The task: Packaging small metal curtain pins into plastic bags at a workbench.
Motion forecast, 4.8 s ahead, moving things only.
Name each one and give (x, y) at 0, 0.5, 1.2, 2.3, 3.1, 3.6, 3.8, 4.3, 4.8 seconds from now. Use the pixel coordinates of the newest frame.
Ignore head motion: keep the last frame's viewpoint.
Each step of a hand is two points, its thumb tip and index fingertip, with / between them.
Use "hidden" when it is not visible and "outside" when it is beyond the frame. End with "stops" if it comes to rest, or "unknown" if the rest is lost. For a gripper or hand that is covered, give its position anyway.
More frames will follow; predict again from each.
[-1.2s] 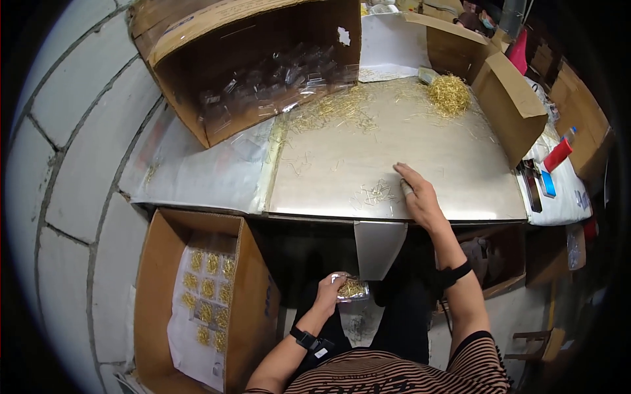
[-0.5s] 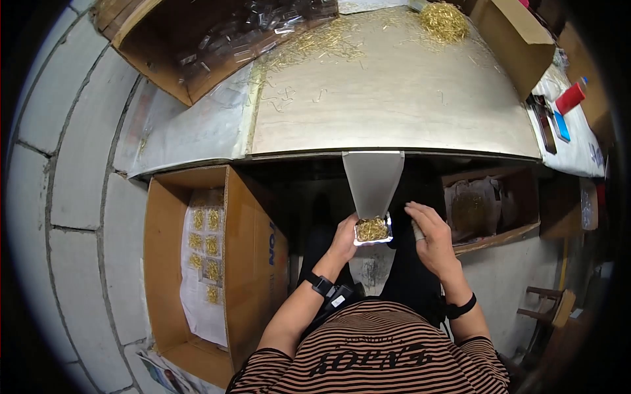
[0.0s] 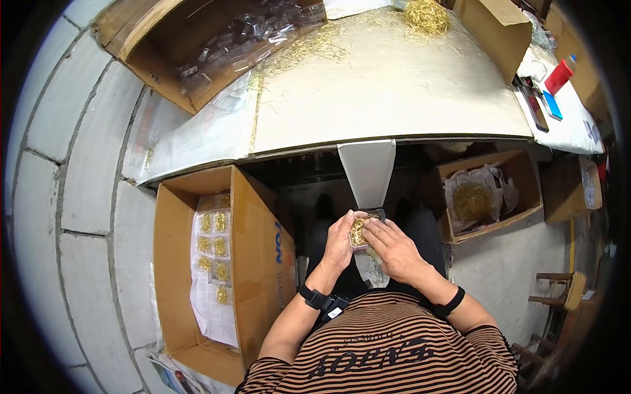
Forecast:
clear plastic box filled with gold pins: (365, 230) (359, 233) (362, 231) hidden (187, 292) (192, 278) (192, 278) hidden hidden
empty clear plastic box: hidden hidden hidden hidden hidden hidden hidden (196, 82) (244, 101)
small bunch of loose gold pins: hidden hidden hidden hidden hidden hidden hidden (320, 39) (356, 79)
left hand: (351, 213)/(365, 215) (347, 215)/(361, 213) (354, 216)/(361, 212) (285, 200)/(327, 189) (201, 292)/(206, 287) (220, 284)/(219, 286) (212, 293)/(213, 294) (212, 128)/(206, 125) (238, 104)/(234, 103)
right hand: (381, 253)/(366, 230) (390, 236)/(388, 213) (382, 224)/(383, 206) (309, 236)/(300, 193) (354, 186)/(335, 172) (355, 193)/(343, 180) (334, 199)/(325, 183) (319, 61)/(323, 52) (362, 108)/(357, 82)

